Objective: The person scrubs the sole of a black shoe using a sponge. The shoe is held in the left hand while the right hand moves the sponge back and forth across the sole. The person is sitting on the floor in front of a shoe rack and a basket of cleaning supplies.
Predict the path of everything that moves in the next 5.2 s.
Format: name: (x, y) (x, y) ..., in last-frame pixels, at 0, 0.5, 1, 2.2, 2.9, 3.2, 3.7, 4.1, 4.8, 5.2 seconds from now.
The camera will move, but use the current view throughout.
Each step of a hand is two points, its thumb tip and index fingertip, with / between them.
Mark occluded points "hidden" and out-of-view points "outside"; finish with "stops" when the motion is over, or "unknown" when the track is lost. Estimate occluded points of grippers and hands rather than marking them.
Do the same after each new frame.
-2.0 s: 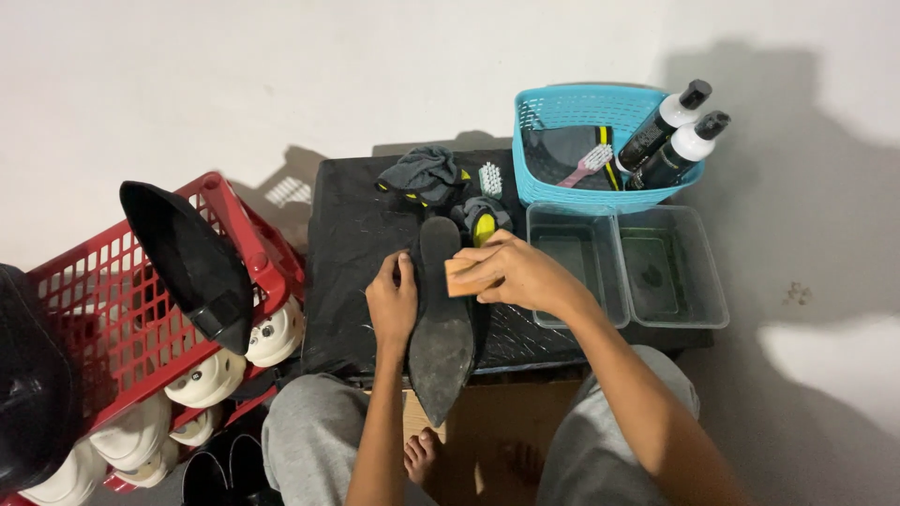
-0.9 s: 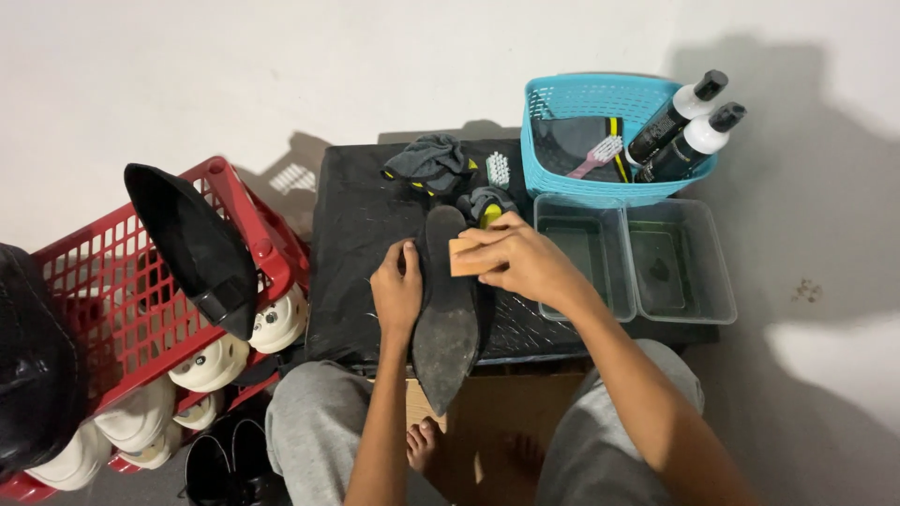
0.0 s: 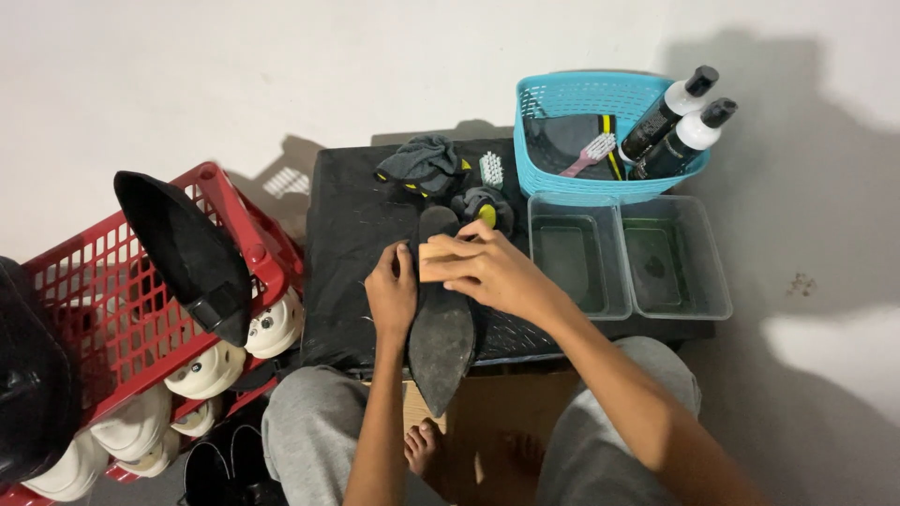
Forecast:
orange sponge: (439, 261) (442, 260) (447, 271) (449, 275) (446, 279) (440, 279) (447, 264) (438, 277) (436, 275) (434, 266)
right hand: (445, 288)/(424, 272) (450, 288)/(432, 269) (454, 295)/(443, 279) (459, 302)/(445, 274) (456, 297)/(429, 276) (448, 298)/(427, 283) (452, 285)/(441, 278) (440, 301)/(420, 281) (418, 288)/(433, 262) (421, 289)/(432, 249)

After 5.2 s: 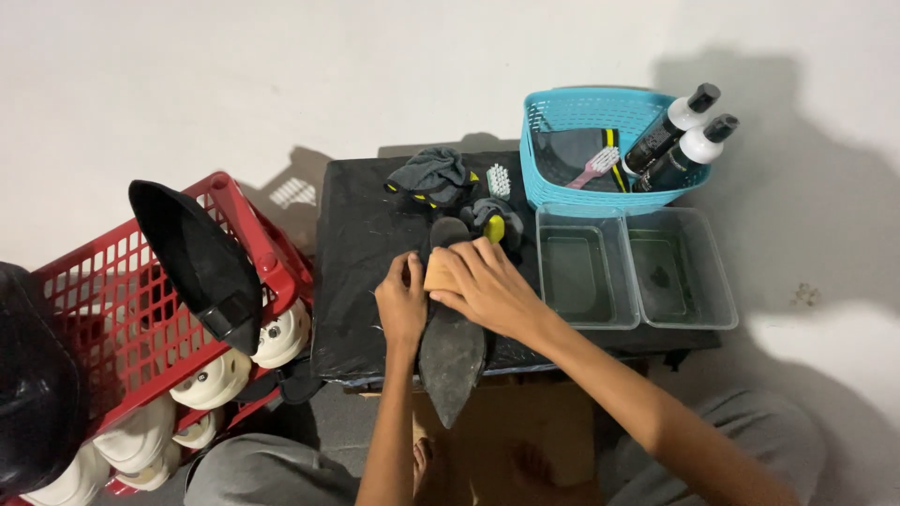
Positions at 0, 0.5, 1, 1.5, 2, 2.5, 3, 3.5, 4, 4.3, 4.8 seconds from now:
orange sponge: (444, 271) (443, 271) (447, 275) (450, 271) (452, 281) (457, 276) (456, 286) (450, 267) (447, 293) (446, 285) (465, 271)
right hand: (431, 294)/(443, 255) (432, 296)/(453, 264) (436, 299)/(452, 264) (436, 295)/(450, 263) (461, 303)/(447, 271) (470, 299)/(449, 271) (475, 310)/(454, 282) (461, 292)/(449, 272) (467, 313)/(448, 291) (462, 310)/(445, 289) (488, 292)/(462, 274)

